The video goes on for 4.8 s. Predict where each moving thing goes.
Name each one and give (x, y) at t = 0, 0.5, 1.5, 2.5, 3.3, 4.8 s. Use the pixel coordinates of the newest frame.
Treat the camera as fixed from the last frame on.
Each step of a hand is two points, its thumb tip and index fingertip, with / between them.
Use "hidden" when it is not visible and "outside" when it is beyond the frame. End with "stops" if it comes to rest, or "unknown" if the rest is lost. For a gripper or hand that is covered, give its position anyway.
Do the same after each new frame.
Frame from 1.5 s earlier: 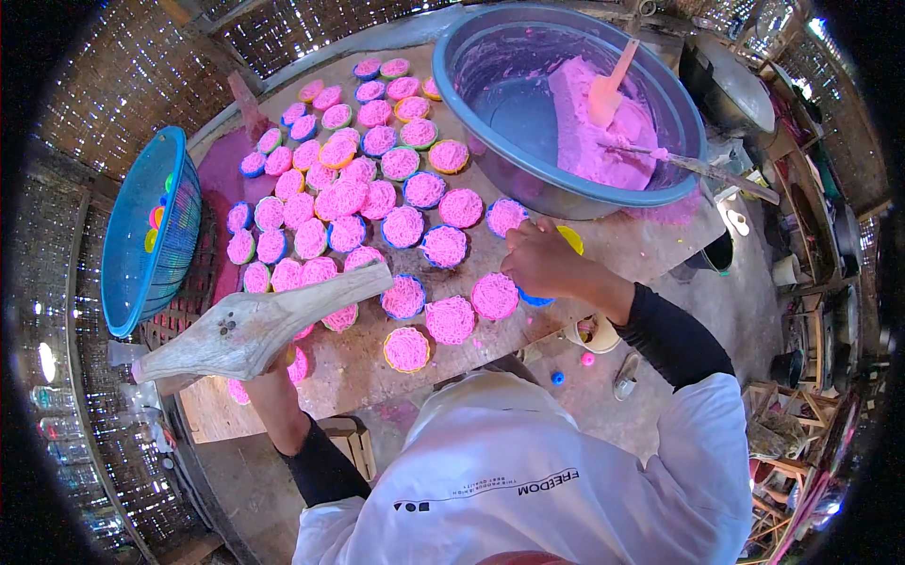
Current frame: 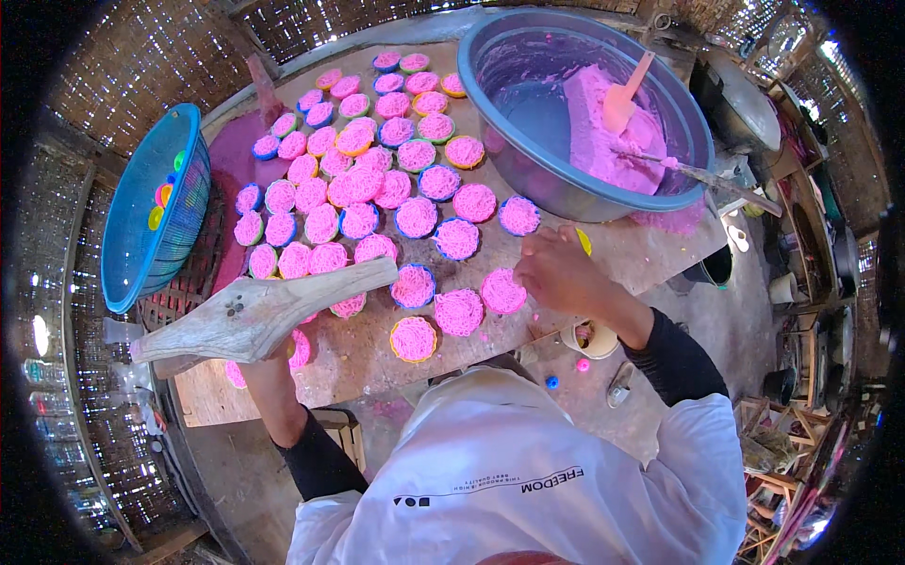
wooden hand press: (252, 314) (251, 317) (246, 323) (215, 349) (198, 409) (209, 421)
pink mold filled with pink dough: (458, 312) (458, 312) (458, 312) (464, 312) (335, 342) (343, 343)
yellow mold filled with pink dough: (413, 339) (413, 339) (413, 339) (413, 339) (413, 339) (328, 116)
left hand: (283, 318)/(258, 301) (286, 321)/(257, 302) (277, 324)/(255, 307) (239, 347)/(220, 335) (217, 401)/(201, 396) (224, 404)/(216, 405)
right hand: (531, 279)/(531, 280) (493, 290)/(483, 280) (452, 310)/(457, 306) (486, 333)/(448, 275) (354, 359)/(310, 323) (341, 122)/(324, 91)

